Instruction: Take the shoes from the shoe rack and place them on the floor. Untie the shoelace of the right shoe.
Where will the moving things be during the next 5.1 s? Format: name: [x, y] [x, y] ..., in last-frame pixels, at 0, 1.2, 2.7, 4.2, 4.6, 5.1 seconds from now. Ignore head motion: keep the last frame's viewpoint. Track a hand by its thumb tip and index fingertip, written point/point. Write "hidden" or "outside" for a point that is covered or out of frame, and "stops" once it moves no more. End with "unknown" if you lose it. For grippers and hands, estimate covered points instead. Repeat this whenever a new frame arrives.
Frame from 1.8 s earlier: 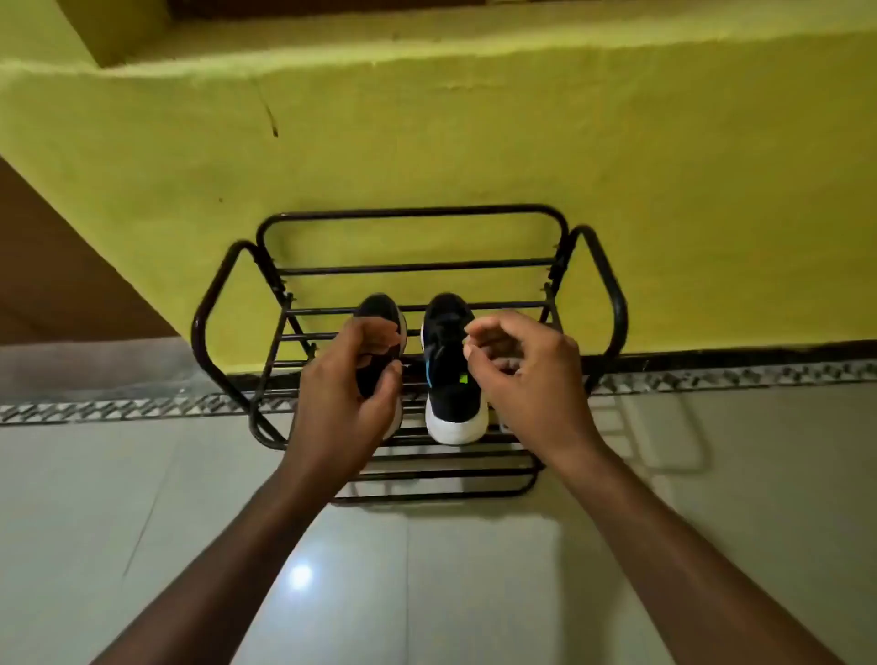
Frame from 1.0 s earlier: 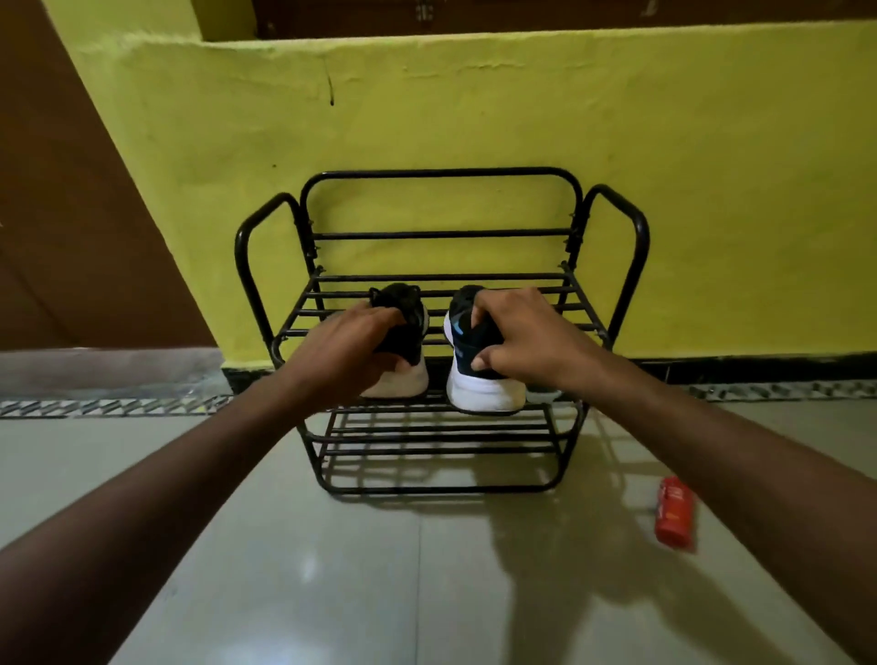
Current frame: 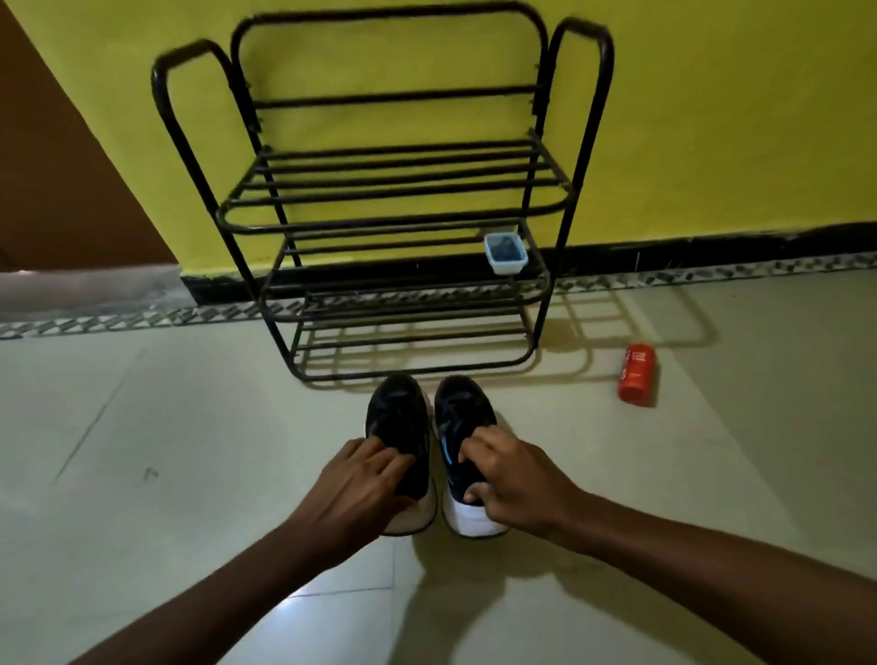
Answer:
left hand: [410, 496]/[408, 468] [465, 427]/[461, 424] [467, 418]/[458, 418] [463, 398]/[455, 402] [447, 418]/[443, 400] [469, 467]/[456, 409]
right hand: [472, 489]/[470, 461] [488, 449]/[488, 433] [489, 451]/[499, 422] [487, 450]/[495, 425] [487, 452]/[482, 423] [474, 428]/[474, 420]

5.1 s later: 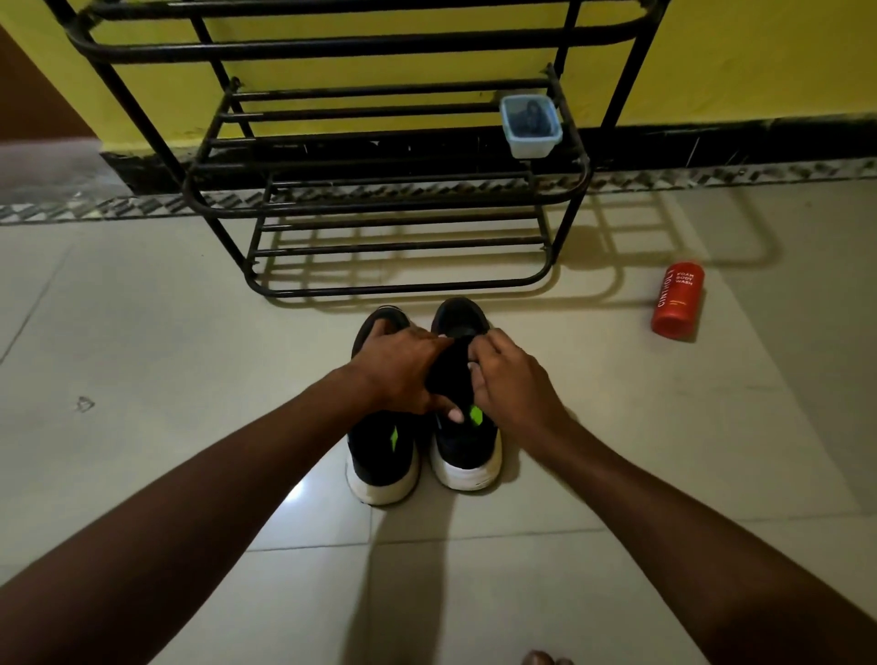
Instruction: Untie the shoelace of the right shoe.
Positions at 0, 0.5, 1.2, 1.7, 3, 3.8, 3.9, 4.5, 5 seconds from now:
black shoelace: [469, 357] [484, 350] [508, 347] [513, 357] [482, 370] [495, 377] [493, 376] [445, 346] [455, 349]
left hand: [464, 414]/[451, 338] [467, 419]/[454, 343] [468, 419]/[454, 339] [468, 419]/[454, 340] [477, 373]/[467, 354] [470, 364]/[470, 355] [473, 368]/[468, 358] [448, 281]/[446, 301] [460, 322]/[456, 329]
right hand: [473, 365]/[473, 354] [491, 354]/[483, 347] [516, 328]/[515, 337] [534, 315]/[538, 329] [483, 400]/[493, 378] stops

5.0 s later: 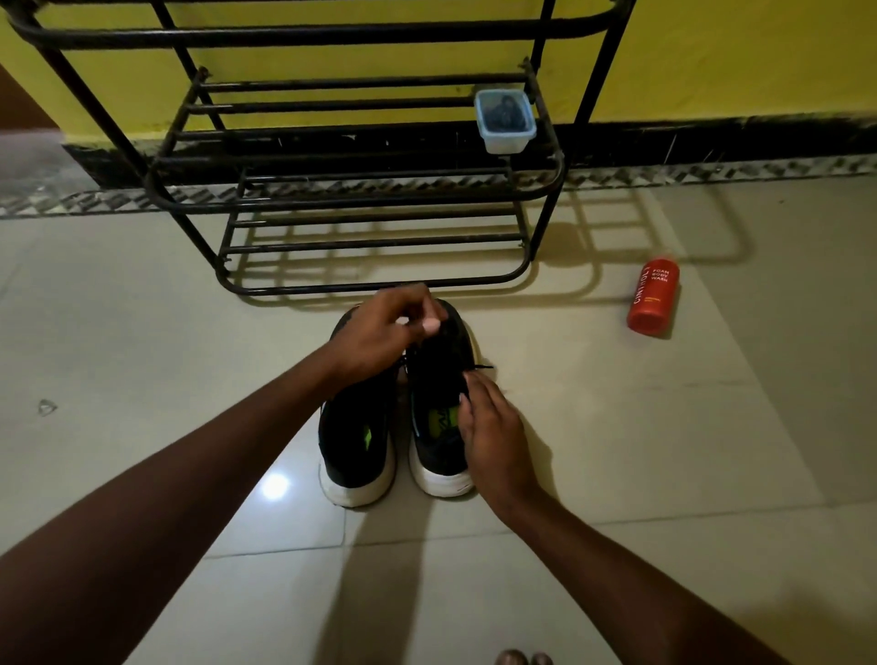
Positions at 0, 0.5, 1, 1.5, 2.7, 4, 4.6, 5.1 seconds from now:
black shoelace: [428, 348] [437, 358] [439, 360] [437, 354] [446, 363] [472, 329] [482, 342] [482, 329]
left hand: [433, 321]/[429, 327] [422, 394]/[432, 332] [438, 416]/[431, 356] [437, 408]/[427, 333] stops
right hand: [463, 395]/[465, 377] [461, 394]/[464, 373] [451, 379]/[437, 351] [447, 368]/[441, 350] [449, 368]/[452, 363] [452, 355]/[457, 331] [489, 303]/[504, 308] [474, 314]/[474, 322]

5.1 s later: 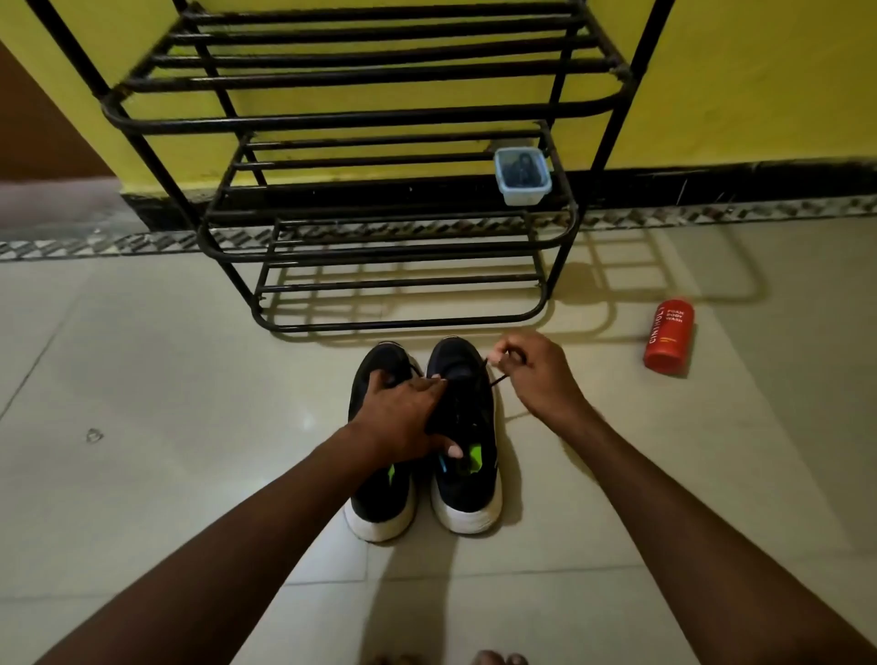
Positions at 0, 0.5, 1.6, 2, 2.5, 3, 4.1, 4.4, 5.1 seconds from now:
black shoelace: [502, 370] [500, 369] [490, 388] [482, 391] [468, 383] [470, 388] [435, 390] [461, 387] [494, 384]
left hand: [460, 446]/[446, 371] [459, 448]/[446, 378] [453, 395]/[459, 380] [438, 368]/[434, 368] [438, 349]/[443, 368] [445, 340]/[444, 340] [437, 390]/[425, 370] [460, 441]/[456, 376] [460, 449]/[461, 369]
right hand: [494, 355]/[494, 363] [503, 338]/[502, 349] [480, 430]/[484, 407] [484, 429]/[484, 402] [487, 427]/[484, 407] [484, 425]/[483, 407] [482, 428]/[490, 404] [468, 414]/[467, 376] [496, 374]/[497, 364]

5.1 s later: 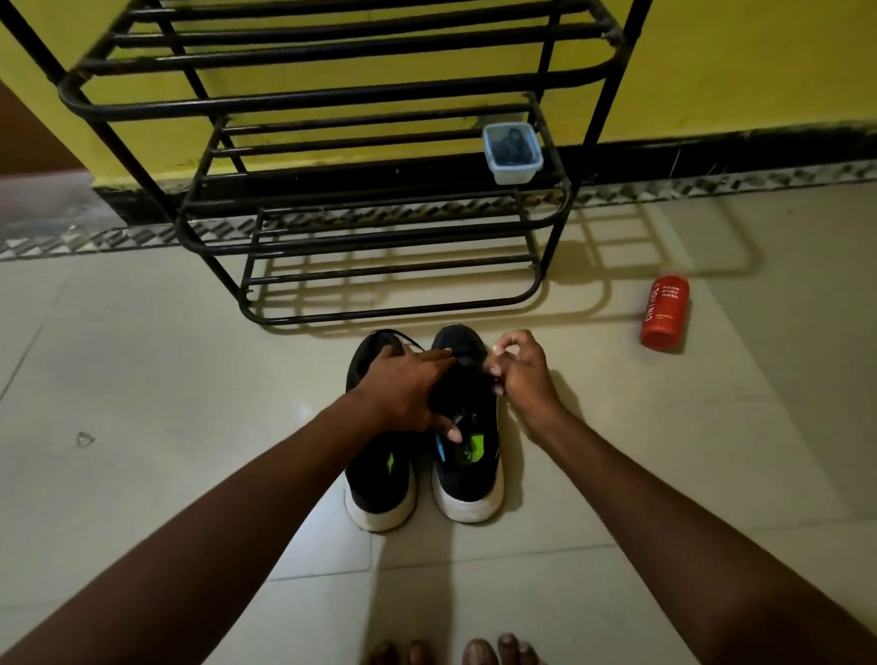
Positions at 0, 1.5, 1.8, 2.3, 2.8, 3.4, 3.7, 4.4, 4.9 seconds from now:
black shoelace: [491, 370] [498, 341] [498, 380] [512, 358] [521, 367] [474, 382] [475, 375] [482, 375] [459, 373]
left hand: [459, 437]/[457, 356] [459, 439]/[453, 359] [459, 439]/[457, 361] [460, 439]/[456, 361] [460, 436]/[456, 359] [456, 378]/[458, 363] [451, 354]/[452, 339] [446, 339]/[445, 350] [444, 318]/[447, 326]
right hand: [493, 360]/[493, 350] [514, 303]/[506, 323] [490, 386]/[487, 343] [536, 326]/[540, 322] [543, 351]/[554, 361] [474, 424]/[489, 403] [482, 418]/[483, 401] stops

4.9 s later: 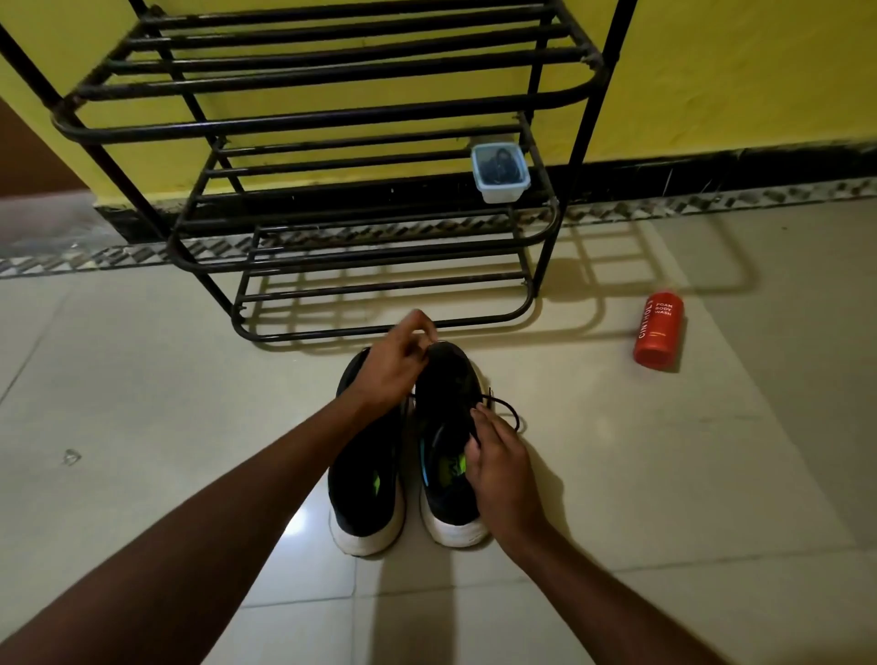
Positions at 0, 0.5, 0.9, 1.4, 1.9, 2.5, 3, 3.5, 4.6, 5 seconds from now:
black shoelace: [445, 391] [425, 389] [411, 376] [406, 378] [410, 384] [445, 384] [454, 374] [460, 382] [471, 392] [491, 384]
left hand: [431, 335]/[434, 343] [401, 306]/[413, 330] [409, 376]/[410, 371] [415, 354]/[409, 352] [422, 395]/[426, 356] [445, 441]/[435, 362] stops
right hand: [473, 435]/[472, 414] [473, 436]/[472, 416] [471, 436]/[472, 419] [473, 435]/[474, 417] [466, 433]/[471, 395] [453, 406]/[445, 385] [463, 374]/[461, 368] [458, 381]/[460, 384] [479, 393]/[469, 391] [493, 342]/[489, 345]

